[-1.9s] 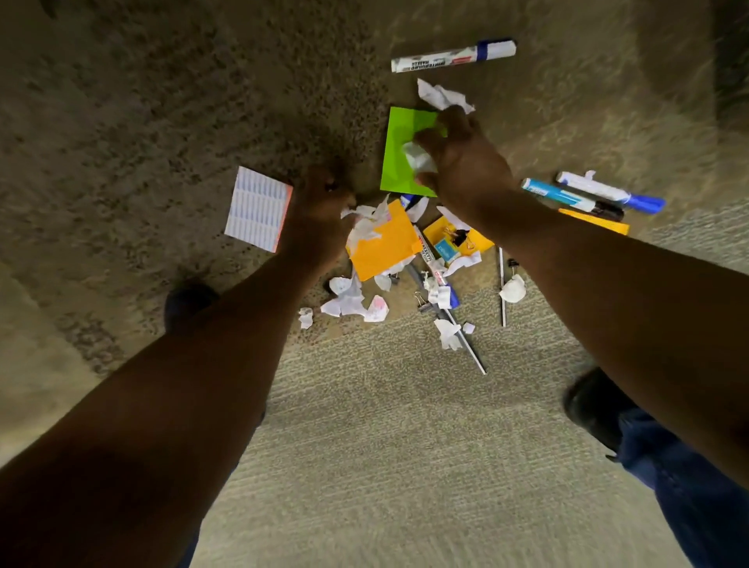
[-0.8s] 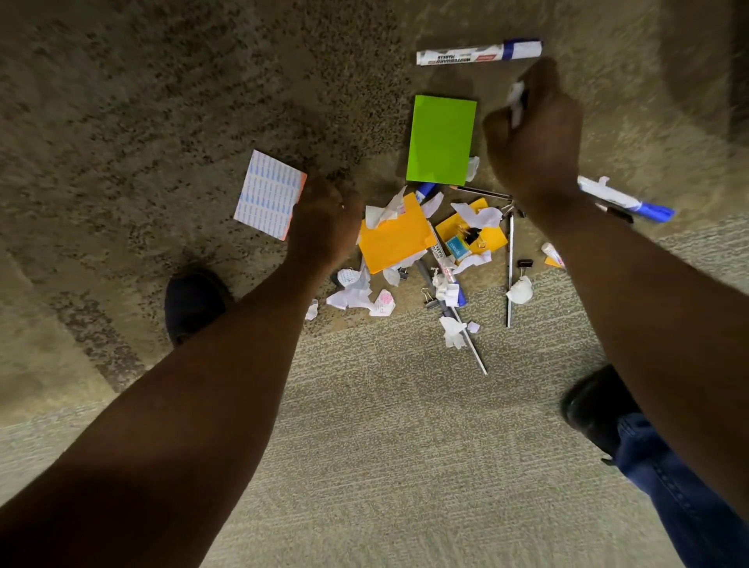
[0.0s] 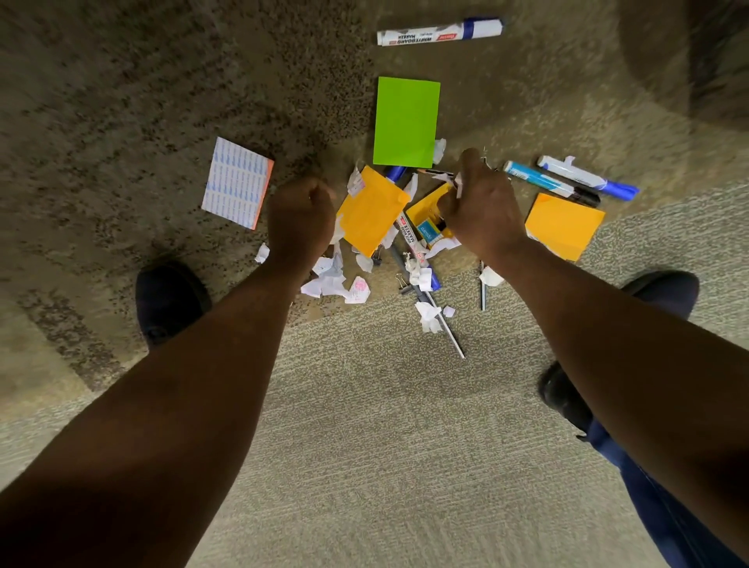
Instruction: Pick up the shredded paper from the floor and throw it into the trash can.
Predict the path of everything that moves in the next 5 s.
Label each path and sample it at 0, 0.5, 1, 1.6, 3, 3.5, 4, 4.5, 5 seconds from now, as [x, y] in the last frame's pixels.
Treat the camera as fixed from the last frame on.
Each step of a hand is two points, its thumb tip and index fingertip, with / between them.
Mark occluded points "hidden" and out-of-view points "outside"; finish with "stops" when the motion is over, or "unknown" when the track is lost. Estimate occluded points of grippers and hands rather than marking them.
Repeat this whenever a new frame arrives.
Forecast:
bunch of white paper scraps: [458, 184] [546, 171] hidden outside hidden hidden hidden hidden hidden
bunch of white paper scraps: [326, 279] [326, 279] [326, 279] [326, 279] [326, 279] [326, 279] [353, 283] [422, 254] [406, 274]
bunch of white paper scraps: [285, 298] [285, 298] [285, 298] [285, 298] [285, 298] [280, 281] [295, 291] [354, 282] [376, 282]
left hand: [315, 194]/[330, 199] [355, 167]/[345, 224] unknown
right hand: [455, 186]/[459, 170] [542, 129]/[543, 182] unknown

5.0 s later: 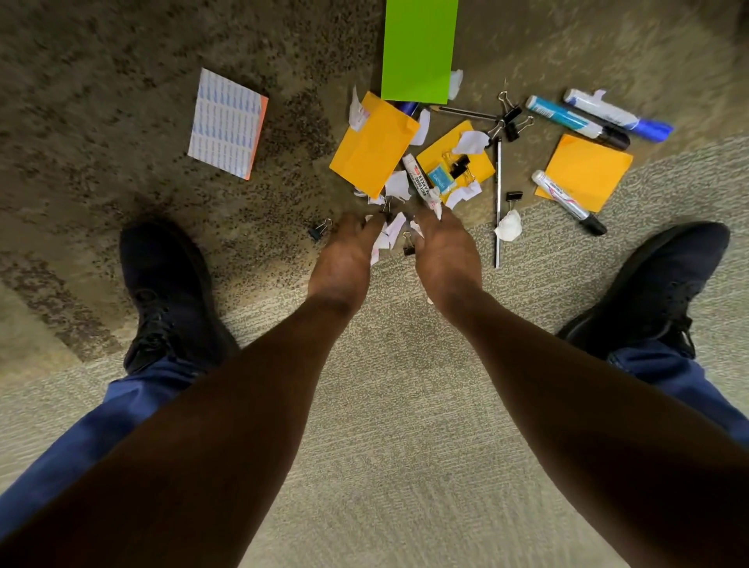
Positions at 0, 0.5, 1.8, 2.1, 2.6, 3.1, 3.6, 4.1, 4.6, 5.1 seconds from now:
bunch of white paper scraps: [417, 228] [420, 241] [411, 165] [447, 197] outside hidden hidden hidden hidden hidden
bunch of white paper scraps: [384, 238] [383, 233] [355, 239] [364, 229] outside hidden hidden hidden hidden hidden
crumpled white paper scraps: [508, 226] [508, 226] [508, 226] [508, 226] [508, 226] [508, 226] [508, 226] [508, 226] [499, 219] [493, 205]
bunch of white paper scraps: hidden hidden hidden [439, 243] [439, 243] [439, 243] [439, 243] [439, 243] [435, 221] [431, 197]
left hand: [353, 255]/[381, 210] [354, 249]/[375, 241] [355, 236]/[349, 236] [374, 226]/[356, 227] outside unknown
right hand: [422, 238]/[415, 197] [414, 250]/[411, 214] [406, 193]/[400, 172] [447, 199]/[459, 191] outside unknown

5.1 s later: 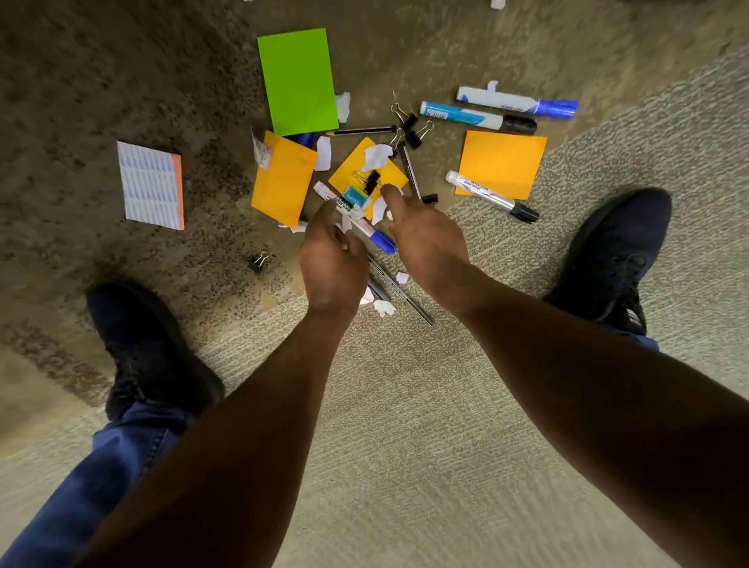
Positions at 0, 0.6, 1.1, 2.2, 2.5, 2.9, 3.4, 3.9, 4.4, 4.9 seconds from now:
crumpled white paper scraps: [415, 212] [399, 196] [374, 160] [539, 35] outside hidden hidden hidden hidden hidden
bunch of white paper scraps: [346, 218] hidden hidden [332, 153] outside hidden hidden hidden hidden hidden
torn white paper scraps: [343, 107] [343, 107] [343, 107] [343, 107] [343, 107] [343, 107] [343, 107] [343, 107] [375, 79] [415, 46]
bunch of white paper scraps: [261, 151] [261, 151] [261, 151] [261, 151] [261, 151] [261, 151] [261, 151] [261, 151] [286, 186] [310, 221]
left hand: [347, 231]/[338, 202] [349, 194]/[337, 208] [354, 197]/[347, 196] [324, 145]/[323, 153] outside unknown
right hand: [398, 226]/[388, 189] [401, 198]/[403, 178] [391, 166]/[378, 140] outside/[520, 58] outside unknown

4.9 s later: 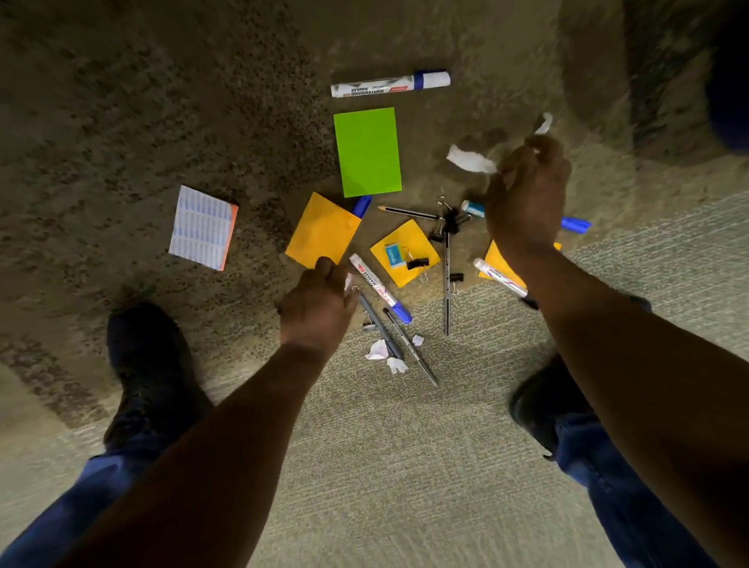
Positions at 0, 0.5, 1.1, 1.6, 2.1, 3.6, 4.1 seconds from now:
torn white paper scraps: [470, 160] [497, 155] [453, 311] outside outside hidden hidden
bunch of white paper scraps: [348, 282] [330, 288] [355, 346] hidden hidden hidden hidden
left hand: [350, 296]/[337, 278] [335, 284]/[331, 280] [359, 348]/[366, 343] unknown
right hand: [513, 181]/[511, 167] [541, 156]/[532, 154] [475, 315]/[466, 304] outside outside [517, 199]/[514, 198] [438, 347]/[420, 329]

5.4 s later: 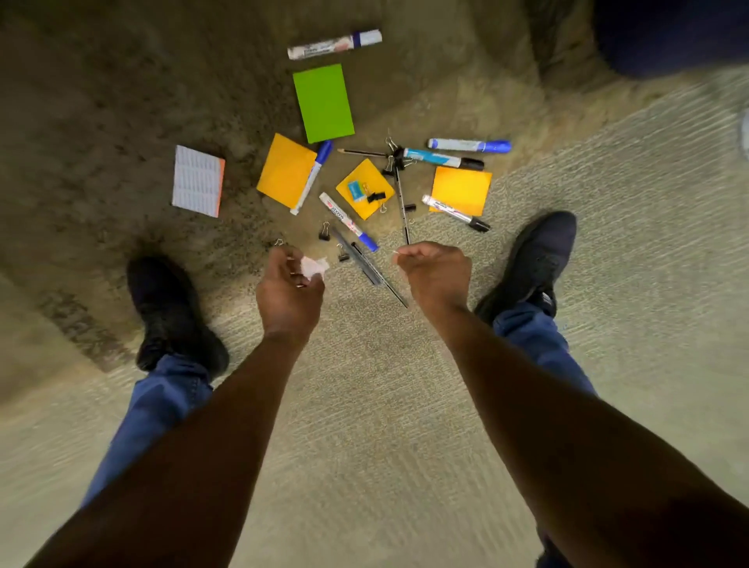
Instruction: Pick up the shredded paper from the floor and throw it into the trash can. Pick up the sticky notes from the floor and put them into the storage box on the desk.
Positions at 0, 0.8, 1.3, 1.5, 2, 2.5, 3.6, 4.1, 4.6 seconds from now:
green sticky note pad: [323, 103] [323, 103] [323, 103] [323, 103] [323, 103] [323, 103] [255, 194] [304, 181] [315, 190]
white printed pad with orange edge: [198, 180] [198, 180] [198, 180] [198, 180] [198, 180] [201, 169] [200, 175] [274, 158] [287, 164]
orange rectangular sticky note pad: [287, 171] [287, 171] [287, 171] [287, 171] [287, 171] [287, 171] [287, 171] [295, 149] [309, 156]
orange square sticky note pad: [365, 189] [365, 189] [365, 189] [365, 189] [365, 189] [365, 189] [365, 189] [365, 189] [375, 202]
small blue eraser: [356, 190] [356, 190] [356, 190] [356, 190] [356, 190] [356, 190] [356, 190] [356, 190] [369, 215]
bunch of white paper scraps: [312, 267] outside hidden hidden hidden hidden hidden hidden hidden
left hand: [316, 275]/[305, 263] outside outside [724, 24]/outside [213, 199]/[222, 204] [228, 189]/[175, 164] [230, 188]/[232, 176] [290, 179]/[270, 165] [305, 185]/[285, 167]
right hand: [396, 256]/[398, 251] outside outside outside [405, 167]/[402, 177] [310, 115]/[358, 93] [263, 189]/[285, 204] [368, 182]/[354, 165] [387, 181]/[380, 174]

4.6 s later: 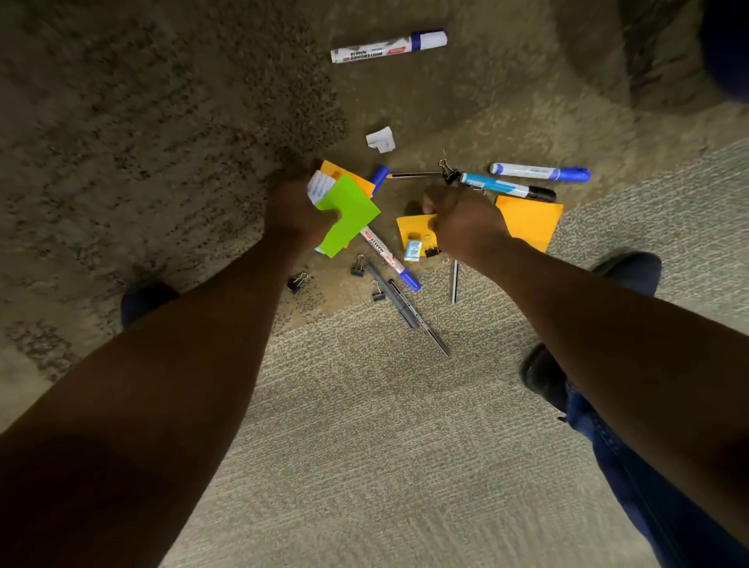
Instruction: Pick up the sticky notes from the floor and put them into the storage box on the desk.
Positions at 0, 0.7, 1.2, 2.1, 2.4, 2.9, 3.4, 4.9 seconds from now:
green sticky note pad: [345, 214] [323, 203] [245, 184] [372, 123] [377, 136] [314, 183] [305, 191] hidden
white printed pad with orange edge: [321, 187] [322, 252] [252, 233] [399, 187] [401, 196] [331, 238] [320, 265] hidden
orange rectangular sticky note pad: [348, 178] [361, 189] [278, 165] [474, 87] [462, 111] [367, 168] [369, 164] hidden
orange square sticky note pad: [419, 233] [375, 206] [299, 188] [451, 139] [448, 152] [370, 196] [376, 204] hidden
orange square sticky note pad: [530, 221] [530, 221] [530, 221] [530, 221] [530, 221] [530, 221] [567, 223] hidden
left hand: [341, 212]/[316, 190] [317, 199]/[324, 181] [238, 179]/[252, 162] [411, 85]/[414, 52] [411, 113]/[410, 87] [328, 181]/[332, 161] [317, 184]/[317, 153] unknown
right hand: [440, 212]/[431, 202] [368, 189]/[368, 201] [386, 127]/[378, 108] unknown

